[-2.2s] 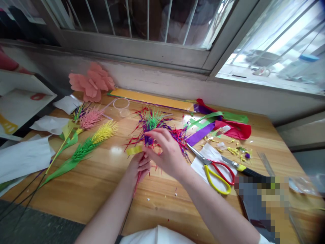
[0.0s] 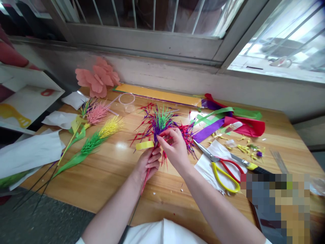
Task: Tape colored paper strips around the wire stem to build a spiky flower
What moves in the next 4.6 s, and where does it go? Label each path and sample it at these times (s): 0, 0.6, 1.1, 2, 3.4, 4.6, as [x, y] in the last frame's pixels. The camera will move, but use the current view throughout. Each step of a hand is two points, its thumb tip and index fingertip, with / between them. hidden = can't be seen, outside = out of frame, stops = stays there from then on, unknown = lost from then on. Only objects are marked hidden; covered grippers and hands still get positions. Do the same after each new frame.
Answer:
green and purple spiky paper flower on wire stem: [159, 131] [160, 130] [161, 132] [162, 134] [172, 140] [183, 138]
yellowish roll of clear tape: [145, 145] [148, 146] [159, 154] [168, 161] [175, 170] [190, 168]
right hand: [159, 136]/[160, 137] [162, 137]/[162, 134] [165, 157]/[157, 155] [170, 167]/[170, 163] [170, 174]/[169, 163] [182, 152]/[178, 155]

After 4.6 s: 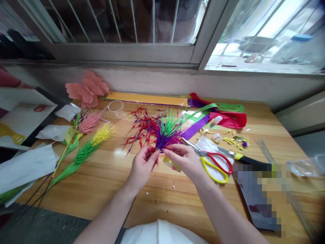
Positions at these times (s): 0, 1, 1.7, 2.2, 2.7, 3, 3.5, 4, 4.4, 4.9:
green and purple spiky paper flower on wire stem: [165, 137] [169, 133] [171, 132] [175, 133] [173, 132] [173, 132] [171, 131] [167, 132] [166, 132] [164, 133]
yellowish roll of clear tape: [172, 163] [179, 159] [176, 160] [177, 160] [179, 160] [180, 160] [181, 161] [180, 163] [178, 165] [177, 159]
left hand: [159, 150]/[157, 153] [164, 146]/[162, 147] [166, 146]/[162, 144] [167, 149]/[164, 144] [165, 147]/[163, 143] [165, 148]/[162, 143] [165, 145]/[163, 148] [165, 144]/[160, 149] [165, 147]/[158, 149] [164, 147]/[159, 152]
right hand: [163, 149]/[162, 152] [172, 148]/[169, 148] [170, 148]/[167, 148] [172, 146]/[170, 149] [172, 146]/[172, 151] [173, 146]/[173, 151] [174, 147]/[171, 146] [174, 148]/[169, 148] [172, 150]/[167, 149] [169, 154]/[169, 147]

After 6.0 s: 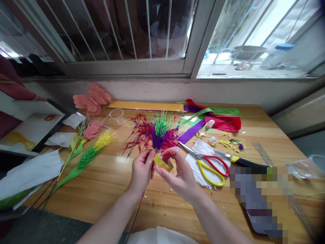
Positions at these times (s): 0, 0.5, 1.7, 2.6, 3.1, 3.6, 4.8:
green and purple spiky paper flower on wire stem: [158, 138] [157, 137] [151, 136] [146, 132] [145, 137] stops
yellowish roll of clear tape: [163, 163] [163, 160] [159, 158] [131, 149] [131, 152] [137, 158] [133, 153]
left hand: [155, 150]/[156, 155] [154, 149]/[156, 156] [149, 149]/[148, 154] [142, 144]/[145, 148] [143, 150]/[141, 151] [144, 153]/[140, 152] [144, 151]/[145, 150]
right hand: [158, 167]/[163, 157] [161, 166]/[165, 158] [155, 165]/[161, 158] [125, 158]/[130, 146] [162, 148]/[164, 149] [164, 149]/[166, 152] [162, 144]/[165, 145]

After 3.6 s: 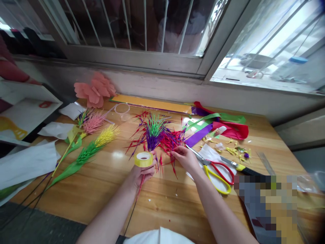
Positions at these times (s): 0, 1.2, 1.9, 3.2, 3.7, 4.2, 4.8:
yellowish roll of clear tape: [144, 159] [140, 153] [143, 155] [143, 155] [145, 160] [154, 170] [160, 171]
thin twisted paper strip: [172, 148] [173, 146] [160, 145] [157, 150] hidden hidden hidden
left hand: [151, 154]/[148, 153] [152, 152]/[153, 151] [154, 154]/[155, 152] [154, 154]/[155, 152] [153, 153]/[154, 156] [157, 156]/[153, 160] [152, 157]/[154, 160]
right hand: [171, 151]/[172, 154] [171, 146]/[174, 148] [158, 146]/[160, 145] [155, 152]/[159, 147] [154, 153]/[160, 149] [159, 157]/[159, 158] [161, 179]/[160, 173]

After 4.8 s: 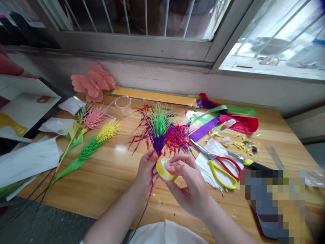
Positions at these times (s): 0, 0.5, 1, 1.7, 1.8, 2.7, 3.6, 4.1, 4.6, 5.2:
yellowish roll of clear tape: [167, 169] [169, 169] [165, 165] [164, 164] [164, 164] [167, 163] [165, 161] [164, 161] [167, 161] [173, 165]
left hand: [157, 153]/[159, 156] [157, 154]/[156, 157] [157, 153]/[157, 159] [155, 153]/[157, 160] [155, 153]/[157, 161] [153, 151]/[159, 157] [154, 149]/[159, 156] [155, 151]/[158, 159] [154, 150]/[160, 159] [157, 152]/[158, 164]
right hand: [167, 176]/[166, 172] [169, 168]/[168, 157] [167, 160]/[160, 157] [165, 161]/[158, 156] [166, 161]/[158, 156] [168, 159]/[160, 154] [167, 157]/[159, 153] [166, 158]/[158, 153] [165, 164]/[169, 154] [170, 170]/[174, 162]

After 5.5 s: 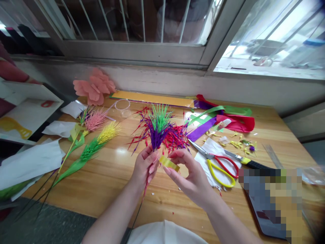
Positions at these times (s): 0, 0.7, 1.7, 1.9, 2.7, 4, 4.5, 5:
green and purple spiky paper flower on wire stem: [157, 136] [162, 136] [149, 131] [148, 130] [149, 132] [154, 132] stops
yellowish roll of clear tape: [170, 164] [175, 162] [146, 151] [139, 149] [137, 148] [141, 152] stops
thin twisted paper strip: hidden hidden hidden hidden hidden [174, 137] [157, 140] [157, 140]
left hand: [157, 152]/[158, 151] [160, 150]/[158, 155] [145, 142]/[147, 146] [149, 147]/[148, 146] [147, 146]/[148, 146] [153, 151]/[150, 148] [152, 150]/[150, 153] [154, 151]/[153, 151]
right hand: [166, 168]/[169, 159] [169, 166]/[172, 159] [141, 160]/[142, 150] [160, 149]/[159, 142] [175, 143]/[171, 144] [172, 143]/[173, 143] [153, 140]/[153, 141] [156, 141]/[154, 140]

